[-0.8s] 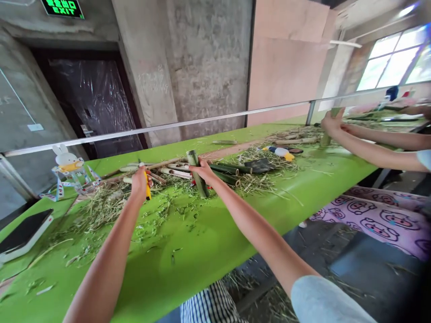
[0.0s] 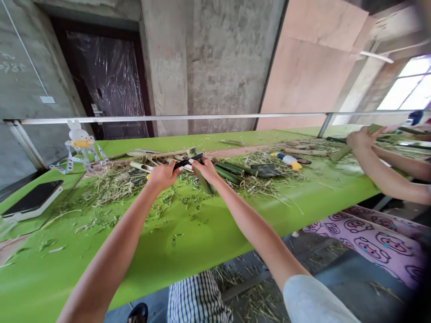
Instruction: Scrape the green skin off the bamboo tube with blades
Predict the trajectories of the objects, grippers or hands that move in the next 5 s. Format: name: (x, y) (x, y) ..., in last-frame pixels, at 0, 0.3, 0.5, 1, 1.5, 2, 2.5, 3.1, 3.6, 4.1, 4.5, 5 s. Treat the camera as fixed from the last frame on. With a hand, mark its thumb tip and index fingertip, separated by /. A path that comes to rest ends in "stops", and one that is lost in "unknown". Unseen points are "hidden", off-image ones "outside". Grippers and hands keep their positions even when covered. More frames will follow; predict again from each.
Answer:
yellow-handled knife with black blade: (174, 166) (174, 165) (174, 164) (177, 164) (174, 166) (173, 163) (172, 162) (144, 157) (142, 158) (176, 181) (180, 183) (182, 182)
left hand: (179, 169)/(173, 167) (179, 168)/(173, 166) (180, 168)/(173, 166) (182, 166)/(175, 164) (179, 169)/(173, 167) (178, 167)/(171, 164) (177, 167)/(171, 163) (154, 160)/(161, 154) (147, 157)/(158, 146) (188, 184)/(176, 189) (191, 185)/(177, 190) (193, 185)/(179, 189)
right hand: (191, 159)/(193, 163) (191, 159)/(194, 162) (191, 159)/(194, 162) (194, 154)/(195, 162) (189, 161)/(192, 162) (189, 159)/(192, 161) (188, 159)/(193, 163) (194, 160)/(195, 158) (195, 157)/(192, 158) (206, 149)/(201, 153) (202, 152)/(197, 158) (203, 152)/(198, 158)

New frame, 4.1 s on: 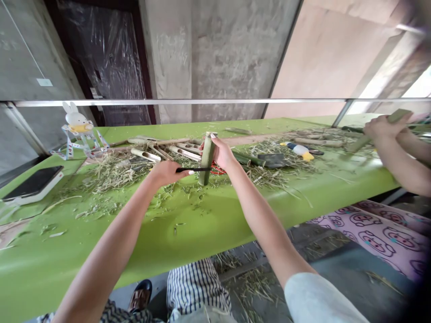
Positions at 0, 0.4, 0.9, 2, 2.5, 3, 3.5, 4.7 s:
green bamboo tube: (207, 159) (205, 158) (205, 157) (206, 157) (199, 157) stops
yellow-handled knife with black blade: (178, 170) (182, 172) (183, 171) (181, 165) (176, 164) stops
left hand: (191, 172)/(177, 177) (193, 174)/(179, 179) (195, 174)/(180, 177) (191, 167)/(176, 170) (187, 164)/(174, 167) (186, 163)/(173, 169) (186, 164)/(174, 170) (184, 160)/(171, 167)
right hand: (211, 135)/(205, 139) (206, 138)/(201, 145) (207, 138)/(202, 145) (209, 136)/(197, 148) (201, 159)/(193, 146) (192, 163)/(192, 149) (188, 164)/(190, 150) (186, 158)/(192, 156)

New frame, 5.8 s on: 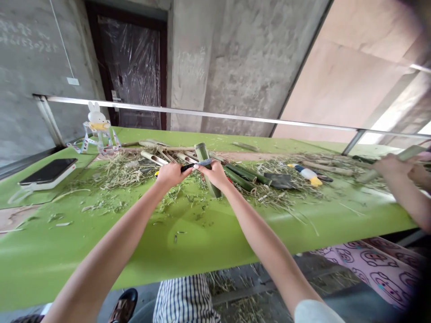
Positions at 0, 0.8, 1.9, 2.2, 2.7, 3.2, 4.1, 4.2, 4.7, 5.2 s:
green bamboo tube: (208, 170) (207, 168) (205, 170) (205, 171) (203, 171) (196, 182) (207, 174) (208, 172) (211, 169) (212, 177)
yellow-handled knife with black blade: (182, 168) (185, 169) (182, 171) (180, 165) (180, 170) (155, 159) (195, 146) (196, 145) (198, 140) (202, 157)
left hand: (193, 168)/(181, 174) (194, 170)/(181, 178) (192, 172)/(179, 180) (190, 165)/(177, 174) (191, 169)/(177, 179) (164, 152)/(156, 165) (203, 151)/(195, 155) (200, 149)/(195, 154) (205, 143)/(200, 146) (200, 156)/(204, 153)
right hand: (195, 166)/(200, 168) (195, 168)/(199, 167) (193, 170)/(198, 167) (193, 167)/(196, 168) (193, 171)/(196, 167) (187, 179)/(187, 172) (197, 166)/(202, 163) (198, 166)/(203, 163) (203, 162)/(208, 159) (202, 165)/(207, 165)

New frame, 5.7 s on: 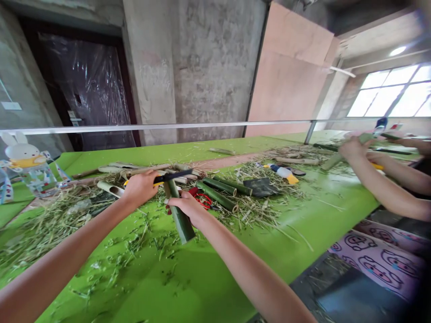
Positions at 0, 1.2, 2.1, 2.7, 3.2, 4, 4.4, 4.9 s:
green bamboo tube: (178, 209) (170, 217) (186, 231) (181, 240) (183, 242) stops
yellow-handled knife with black blade: (158, 180) (144, 231) (146, 236) (150, 236) (154, 239) (152, 246) (156, 247) (153, 241)
left hand: (154, 181)/(157, 178) (137, 233)/(153, 222) (144, 242)/(160, 224) (148, 243)/(163, 226) (151, 248)/(162, 233) (151, 257)/(167, 239) (153, 253)/(166, 237) (150, 250)/(162, 234)
right hand: (166, 202)/(169, 198) (160, 197)/(165, 185) (166, 206)/(163, 202) (164, 205)/(163, 204) (165, 205)/(164, 212) stops

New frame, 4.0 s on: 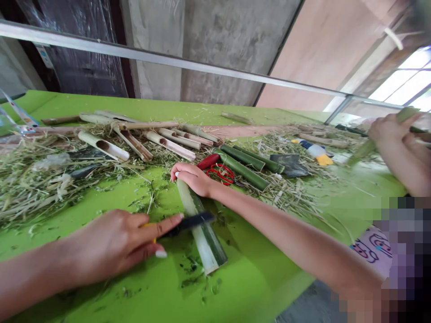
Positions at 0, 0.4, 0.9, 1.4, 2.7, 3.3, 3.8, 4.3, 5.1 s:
green bamboo tube: (200, 224) (201, 224) (201, 226) (201, 223) (174, 228) (176, 195) (184, 177) (179, 173) (182, 181)
yellow-handled knife with black blade: (162, 231) (167, 231) (162, 221) (161, 224) (149, 216) (121, 167) (138, 192) (135, 192) (132, 195)
left hand: (162, 247)/(182, 220) (164, 242)/(179, 217) (159, 234)/(174, 212) (163, 240)/(180, 217) (152, 225)/(165, 188) (127, 174)/(131, 168) (123, 204)/(156, 180) (125, 205)/(158, 180) (116, 214)/(156, 184)
right hand: (177, 174)/(174, 181) (178, 174)/(175, 180) (177, 174)/(174, 181) (178, 174)/(175, 180) (178, 175)/(183, 179) (179, 207)/(185, 191) (173, 194)/(178, 180) (165, 183)/(170, 169) (163, 188)/(173, 185)

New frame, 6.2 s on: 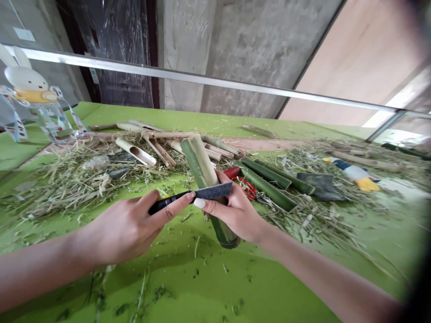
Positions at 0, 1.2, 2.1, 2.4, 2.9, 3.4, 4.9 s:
green bamboo tube: (209, 191) (230, 168) (240, 165) (253, 165) (250, 168) (251, 172) (254, 168)
yellow-handled knife with black blade: (165, 204) (194, 167) (185, 136) (190, 130) (215, 160) stops
left hand: (155, 216)/(189, 194) (188, 179)/(209, 163) (191, 147)/(197, 140) (196, 134)/(199, 118) (213, 166)/(228, 155) stops
right hand: (192, 204)/(190, 177) (218, 163)/(218, 165) (226, 162)/(226, 157) (244, 153)/(244, 154) (240, 160)/(238, 158) (237, 161)/(236, 161) (242, 162)/(240, 159)

